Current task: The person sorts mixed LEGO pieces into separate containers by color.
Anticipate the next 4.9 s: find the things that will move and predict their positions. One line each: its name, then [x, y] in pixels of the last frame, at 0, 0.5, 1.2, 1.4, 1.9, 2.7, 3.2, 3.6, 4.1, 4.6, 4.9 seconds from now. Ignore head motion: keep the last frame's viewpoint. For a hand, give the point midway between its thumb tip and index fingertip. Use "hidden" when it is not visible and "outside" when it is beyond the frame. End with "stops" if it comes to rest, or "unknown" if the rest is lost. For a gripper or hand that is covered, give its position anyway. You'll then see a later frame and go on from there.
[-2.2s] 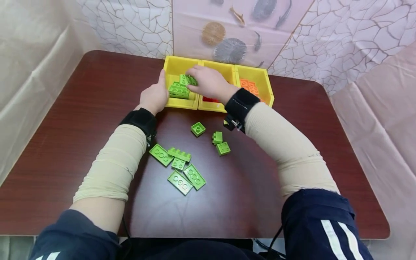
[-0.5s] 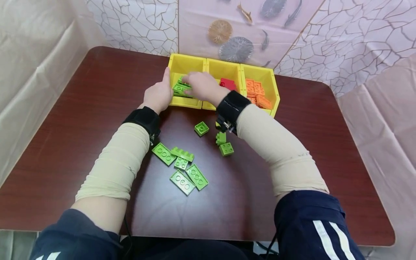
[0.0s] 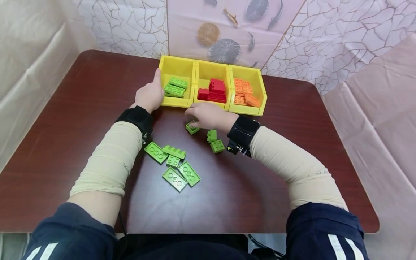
green 2x2 LEGO brick: [192, 128] [190, 126] [186, 71] [183, 71] [181, 81] [183, 82] [183, 82] [183, 82] [183, 82] hidden hidden
green 2x2 LEGO brick: [212, 135] [212, 135] [212, 135] [212, 135] [212, 135] [212, 135] [212, 135] [213, 135] [202, 113] [184, 75] [181, 74]
right hand: [192, 122] [192, 127] [188, 74] [186, 75] [187, 76] [186, 81] [206, 123] [214, 137] [203, 115] [189, 76] [189, 76]

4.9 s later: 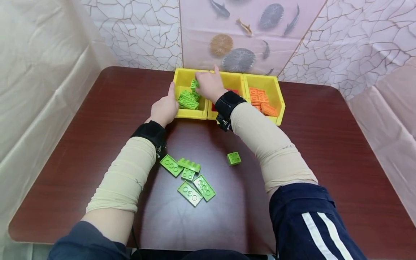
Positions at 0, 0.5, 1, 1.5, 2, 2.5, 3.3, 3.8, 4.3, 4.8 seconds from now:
green 2x2 LEGO brick: [234, 158] [234, 158] [234, 158] [234, 158] [233, 157] [233, 156] [203, 95] [198, 96] [199, 97] [201, 99]
right hand: [202, 86] [203, 88] [201, 92] [209, 129] [235, 156] [236, 159] [203, 99] [202, 95] [203, 92] [284, 90]

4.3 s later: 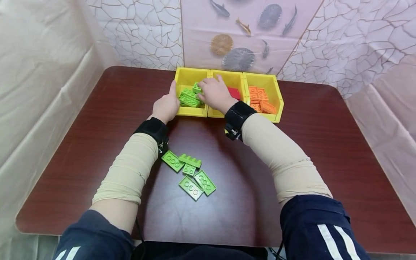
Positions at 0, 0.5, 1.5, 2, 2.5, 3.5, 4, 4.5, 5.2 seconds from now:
green 2x4 LEGO plate: [173, 161] [173, 161] [173, 161] [174, 163] [169, 156] [192, 98] [194, 94] stops
left hand: [180, 89] [180, 90] [180, 106] [179, 159] [172, 154] [192, 100] [194, 93] [193, 92] [190, 94]
right hand: [204, 91] [282, 88] [281, 95] stops

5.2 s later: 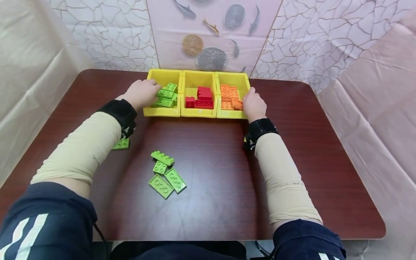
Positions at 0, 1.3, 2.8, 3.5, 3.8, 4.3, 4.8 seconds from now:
green 2x4 LEGO plate: [120, 144] [116, 143] [166, 94] [162, 97] stops
green 2x4 LEGO plate: [162, 158] [162, 158] [162, 158] [162, 158] [162, 157] [164, 155] [164, 129]
left hand: [162, 94] [125, 144] [170, 100] [170, 128] [166, 151] [166, 154] [165, 128]

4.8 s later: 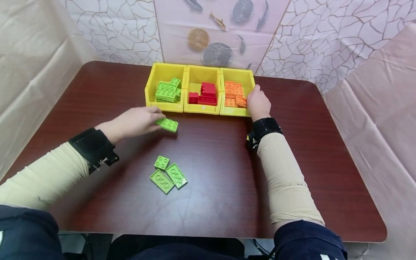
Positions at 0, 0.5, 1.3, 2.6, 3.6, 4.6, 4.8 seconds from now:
green 2x4 LEGO plate: [167, 124] [167, 88] stops
green 2x2 LEGO brick: [161, 162] [161, 162] [161, 162] [161, 160] [161, 111] [167, 77] [168, 78]
left hand: [168, 124] [167, 90] [168, 86] [168, 157] [166, 111] [171, 78] [172, 79]

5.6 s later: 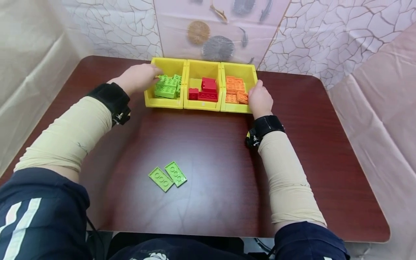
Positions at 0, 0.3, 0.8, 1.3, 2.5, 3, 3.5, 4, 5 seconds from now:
green 2x4 LEGO plate: [161, 179] [161, 179] [161, 179] [159, 178] [161, 121] [165, 93] [168, 83] [169, 71] [169, 75]
left hand: [165, 79] [154, 92] [173, 140] [170, 162] [166, 124] [168, 97] [170, 86] [172, 76] [170, 76]

